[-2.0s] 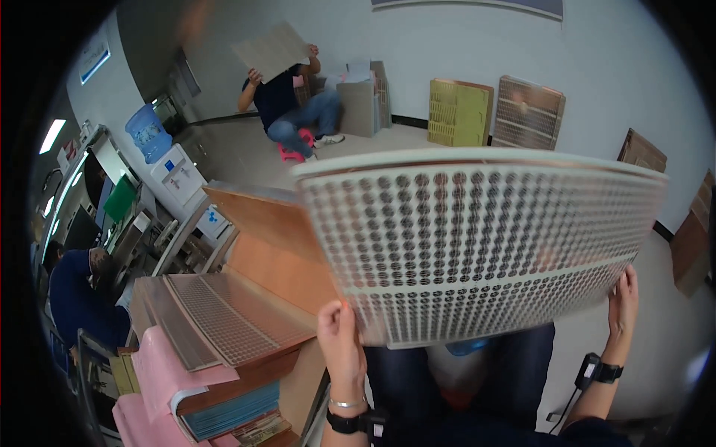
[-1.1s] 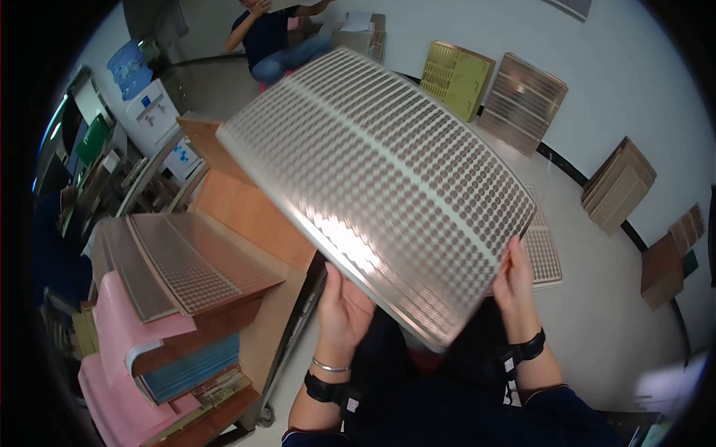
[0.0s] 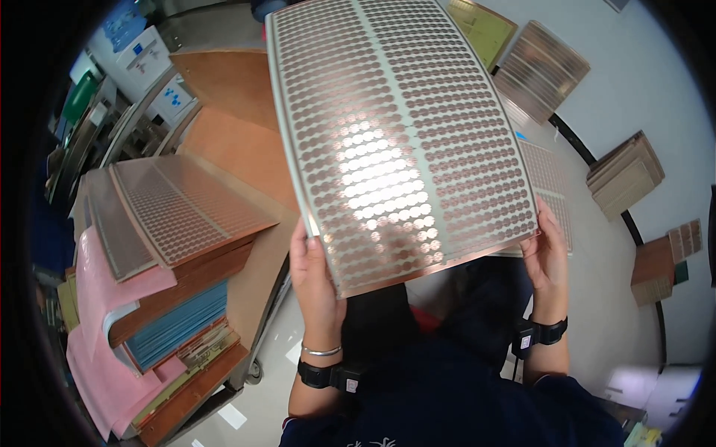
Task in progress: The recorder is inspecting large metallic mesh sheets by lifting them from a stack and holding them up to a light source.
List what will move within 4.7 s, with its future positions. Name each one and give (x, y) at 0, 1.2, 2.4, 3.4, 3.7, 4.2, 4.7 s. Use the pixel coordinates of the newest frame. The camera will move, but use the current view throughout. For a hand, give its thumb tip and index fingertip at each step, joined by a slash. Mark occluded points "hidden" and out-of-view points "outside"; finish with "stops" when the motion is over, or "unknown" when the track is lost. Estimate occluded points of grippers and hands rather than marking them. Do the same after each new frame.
copper-dotted metallic mesh sheet: (403, 140) (464, 87) (477, 163) (426, 115) (232, 117) (183, 199) (183, 199)
left hand: (313, 238)/(313, 213) (271, 240)/(299, 195) (287, 236)/(291, 215) (275, 247)/(297, 231) (277, 199)/(282, 196) (238, 249)/(252, 211) (280, 205)/(291, 188)
right hand: (546, 213)/(530, 196) (521, 242)/(507, 207) (549, 259)/(550, 228) (536, 246)/(516, 192) (535, 237)/(528, 193) (538, 223)/(535, 194) (564, 237)/(569, 225)

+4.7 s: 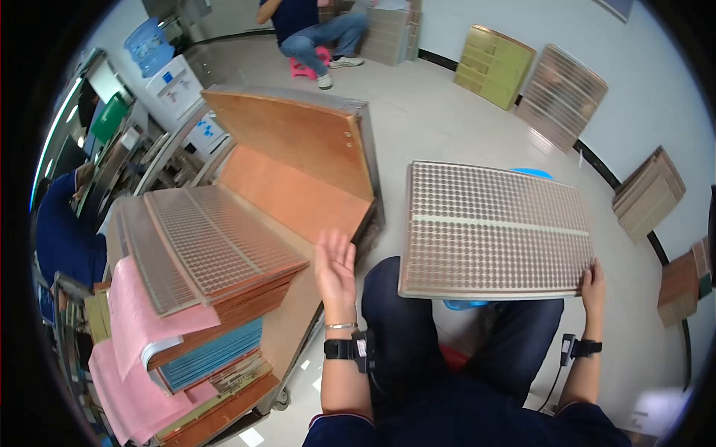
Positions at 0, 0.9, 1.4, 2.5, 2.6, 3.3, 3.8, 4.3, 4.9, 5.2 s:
copper-dotted metallic mesh sheet: (500, 227) (500, 203) (449, 166) (449, 202) (454, 200) (485, 235) (496, 251) (496, 266) (510, 273) (511, 253)
left hand: (318, 252)/(327, 235) (364, 247)/(355, 213) (437, 276)/(437, 247) (338, 288)/(348, 260) (332, 288)/(349, 258) (343, 286)/(353, 271) (321, 290)/(330, 277) (294, 284)/(303, 267) (356, 292)/(358, 265) (377, 286)/(380, 262)
right hand: (588, 271)/(593, 258) (610, 272)/(604, 261) (532, 264)/(526, 245) (561, 279)/(541, 259) (562, 278)/(542, 257) (615, 260)/(607, 240) (625, 279)/(620, 257) (612, 280)/(608, 260) (624, 264)/(619, 251) (619, 276)/(611, 260)

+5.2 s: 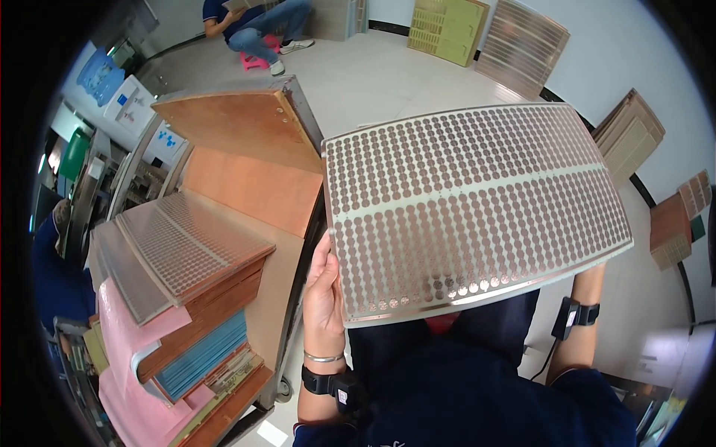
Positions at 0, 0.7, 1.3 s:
copper-dotted metallic mesh sheet: (475, 201) (437, 173) (438, 163)
left hand: (331, 256)/(334, 231) (297, 266)/(287, 244) (279, 276)/(277, 257)
right hand: (604, 216)/(592, 199) (589, 222)/(580, 205) (564, 225)/(560, 192)

